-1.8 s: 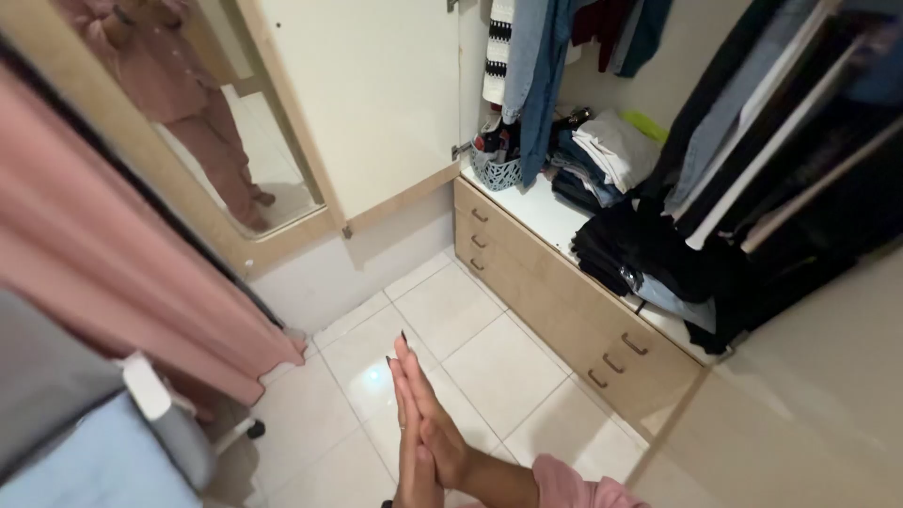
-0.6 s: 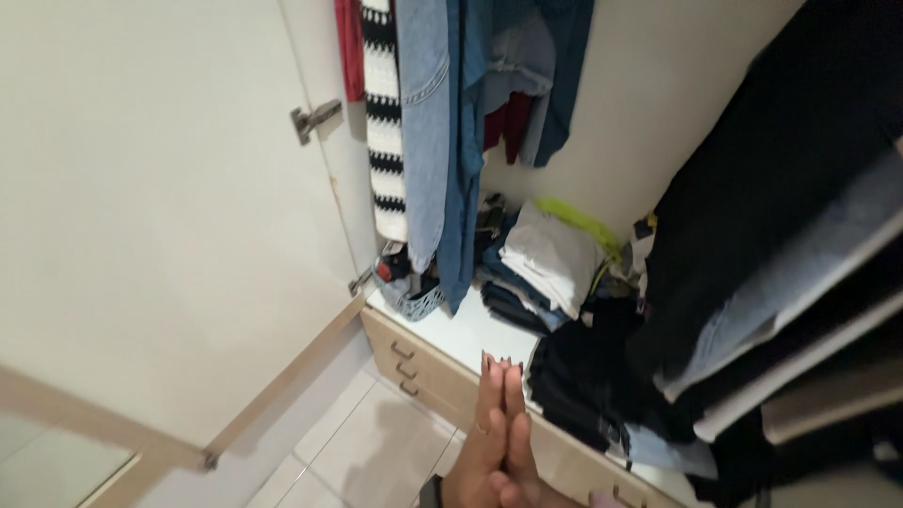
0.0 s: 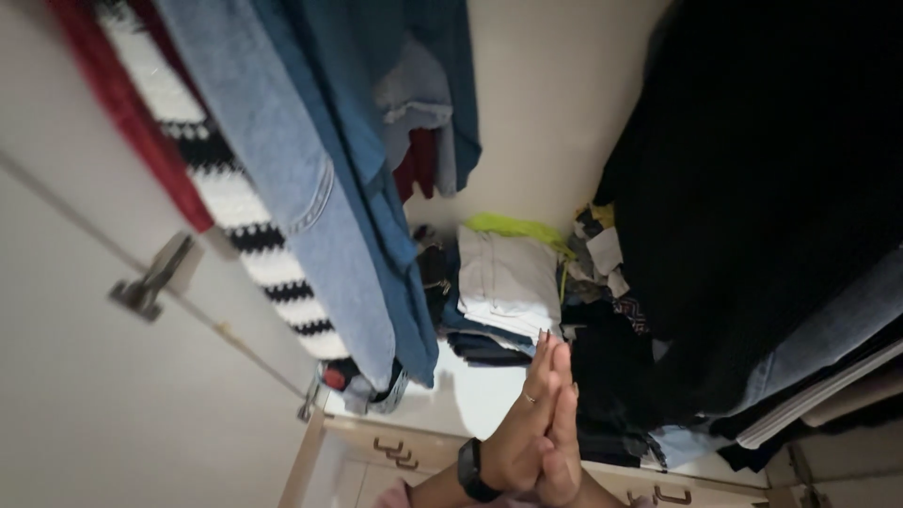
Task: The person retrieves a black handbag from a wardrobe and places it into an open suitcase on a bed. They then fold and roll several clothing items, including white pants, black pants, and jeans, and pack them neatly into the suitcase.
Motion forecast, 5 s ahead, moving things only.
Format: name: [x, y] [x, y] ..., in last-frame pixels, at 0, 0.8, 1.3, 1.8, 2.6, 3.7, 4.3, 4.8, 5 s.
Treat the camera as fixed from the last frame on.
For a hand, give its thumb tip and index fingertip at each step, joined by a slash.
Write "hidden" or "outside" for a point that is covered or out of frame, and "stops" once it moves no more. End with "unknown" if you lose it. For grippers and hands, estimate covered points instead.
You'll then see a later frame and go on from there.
black handbag with gold chain: [432, 268] [432, 268] [432, 268] [432, 268] [451, 256] outside outside outside outside
left hand: [546, 430]/[551, 365] [534, 370]/[537, 308] [545, 363]/[544, 300] [522, 301]/[504, 258] [460, 274]/[446, 263] [804, 407]/[829, 434] outside outside outside
right hand: [555, 440]/[560, 368] [573, 387]/[600, 325] [584, 372]/[608, 312] [619, 355]/[665, 312] [615, 356]/[653, 314] outside outside unknown

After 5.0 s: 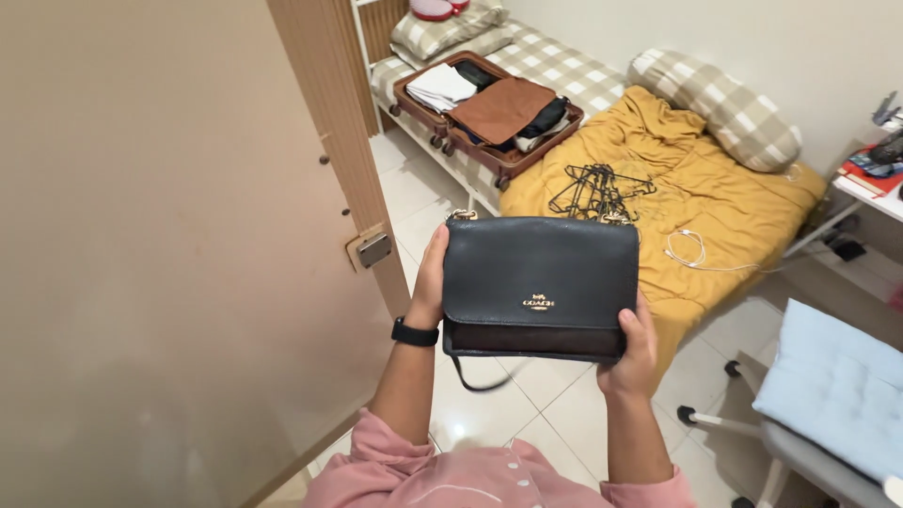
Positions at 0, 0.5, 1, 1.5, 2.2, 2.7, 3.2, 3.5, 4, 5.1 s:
black handbag with gold chain: [540, 289] [550, 260] [602, 193] [611, 149] [527, 57] [492, 3] outside outside outside outside
left hand: [439, 228]/[470, 224] [458, 206]/[484, 207] [519, 157]/[537, 153] [534, 128]/[547, 125] [474, 51]/[485, 49] [446, 14]/[452, 13] outside outside outside outside
right hand: [626, 313]/[623, 275] [639, 286]/[631, 254] [669, 214]/[660, 195] [663, 174]/[653, 159] [571, 86]/[580, 73] [532, 31]/[533, 23] outside outside outside outside

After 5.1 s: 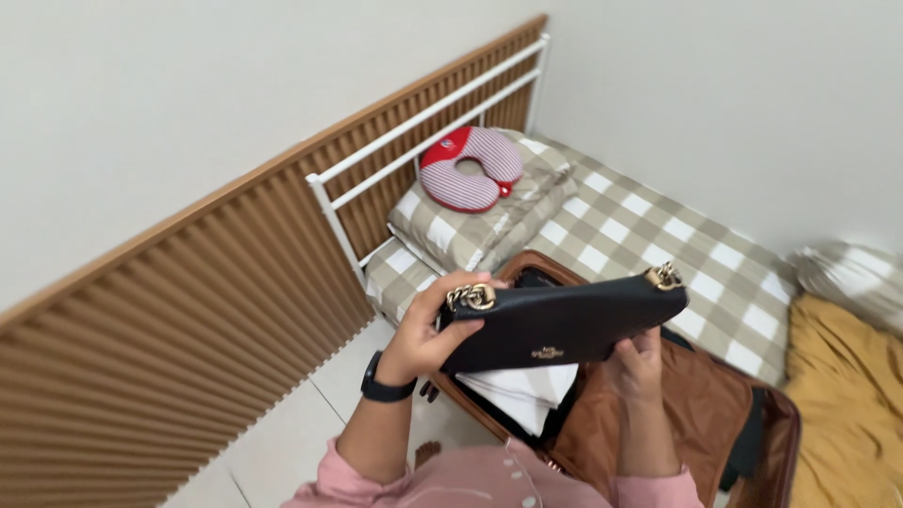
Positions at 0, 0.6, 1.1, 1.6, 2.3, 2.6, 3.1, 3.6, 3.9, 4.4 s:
black handbag with gold chain: [557, 325] [521, 328] [517, 333] [521, 339] [524, 344] stops
left hand: [482, 321]/[485, 277] [477, 292]/[477, 239] [471, 288]/[473, 259] [450, 299]/[436, 266] [437, 304]/[412, 271] [437, 307]/[420, 265] [447, 291]/[433, 256] [439, 282]/[422, 254] stops
right hand: [622, 345]/[635, 305] [590, 354]/[605, 320] [587, 365]/[599, 334] [602, 385]/[624, 352] [611, 404]/[635, 371] [612, 399]/[634, 368] [614, 391]/[644, 355] [620, 400]/[645, 366] [622, 404]/[647, 374] [623, 407]/[646, 376]

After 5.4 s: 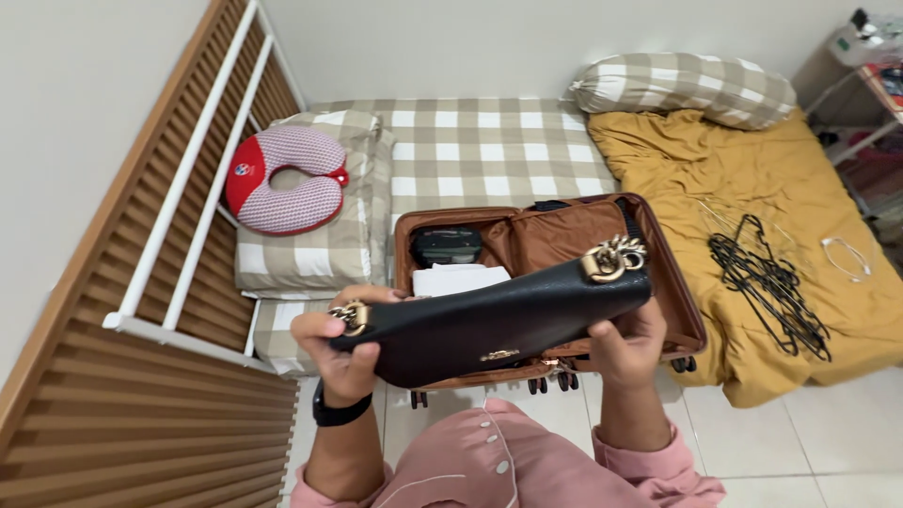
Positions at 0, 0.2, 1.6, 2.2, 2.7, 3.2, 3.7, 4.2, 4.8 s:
black handbag with gold chain: [494, 325] [487, 327] [507, 304] [515, 297] [513, 294] [512, 296] stops
left hand: [377, 346]/[338, 320] [370, 351]/[336, 326] [402, 328]/[352, 285] [416, 322]/[373, 284] [416, 321]/[367, 265] [412, 327]/[370, 306] [411, 325]/[374, 306] [412, 323]/[370, 294] [411, 323]/[375, 302]
right hand: [601, 329]/[607, 289] [597, 332]/[597, 301] [598, 295]/[605, 244] [592, 284]/[586, 246] [590, 280]/[582, 243] [591, 278]/[581, 242] [591, 279]/[584, 239] stops

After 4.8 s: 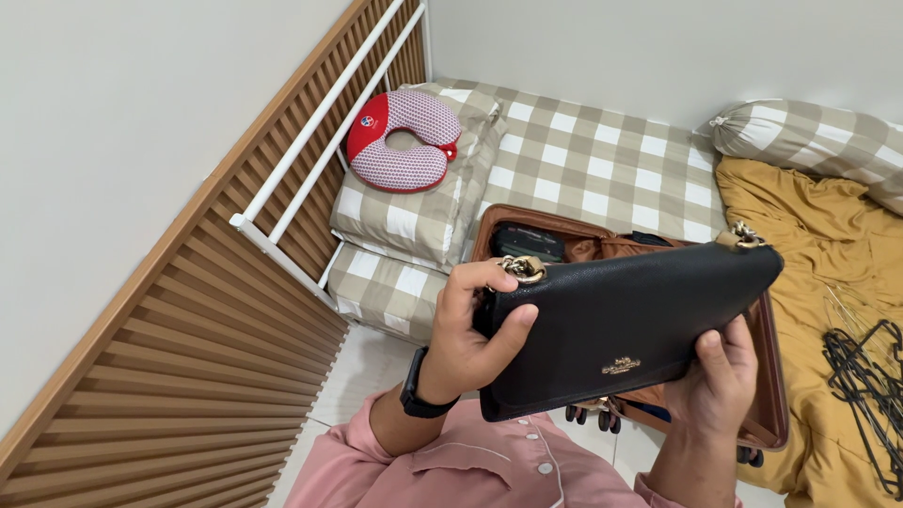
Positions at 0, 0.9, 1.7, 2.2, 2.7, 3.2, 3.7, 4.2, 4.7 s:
black handbag with gold chain: [626, 326] [615, 324] [608, 321] [609, 322] [615, 326] [620, 329] [650, 295] [687, 275] [633, 241]
left hand: [530, 311]/[506, 280] [486, 316]/[482, 235] [489, 291]/[473, 220] [492, 296]/[469, 221] [493, 311]/[480, 248] [492, 318]/[489, 288] [548, 229]/[555, 182] [579, 231]/[583, 190] [518, 316]/[526, 300]
right hand: [709, 330]/[709, 284] [703, 325]/[698, 290] [696, 318]/[687, 285] [696, 319]/[688, 290] [700, 325]/[693, 291] [703, 331]/[697, 299] [719, 327]/[728, 297] [736, 308]/[774, 305] [668, 259]/[693, 255]

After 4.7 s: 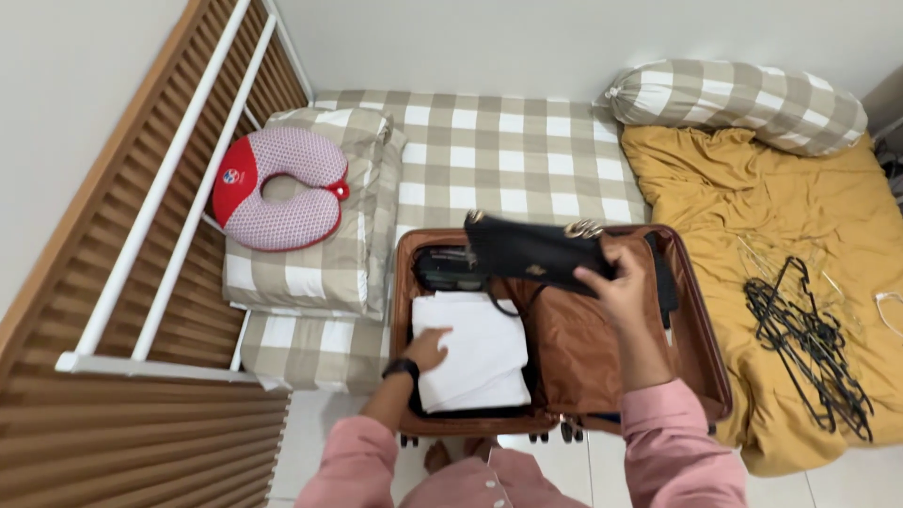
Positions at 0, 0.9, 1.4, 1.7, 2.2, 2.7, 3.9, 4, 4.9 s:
black handbag with gold chain: [539, 255] [538, 258] [504, 316] [499, 382] [520, 395] [517, 358] [495, 289] [492, 289] [498, 293]
dark green zip pouch: [449, 268] [449, 268] [449, 268] [449, 268] [449, 268] [449, 268] [415, 284] stops
left hand: [447, 345]/[453, 324] [454, 407]/[470, 387] [383, 411]/[409, 407] [389, 393]/[396, 393] [406, 376]/[438, 379] [414, 376]/[438, 384] [445, 299]/[451, 298] [449, 298]/[456, 297] [468, 268]/[486, 267]
right hand: [577, 269]/[600, 261] [560, 266]/[573, 263] [519, 339]/[532, 347] [509, 409]/[522, 423] [508, 434]/[518, 450] [496, 394]/[505, 409] [504, 317]/[520, 315] [502, 318]/[519, 315] [508, 327]/[526, 327]

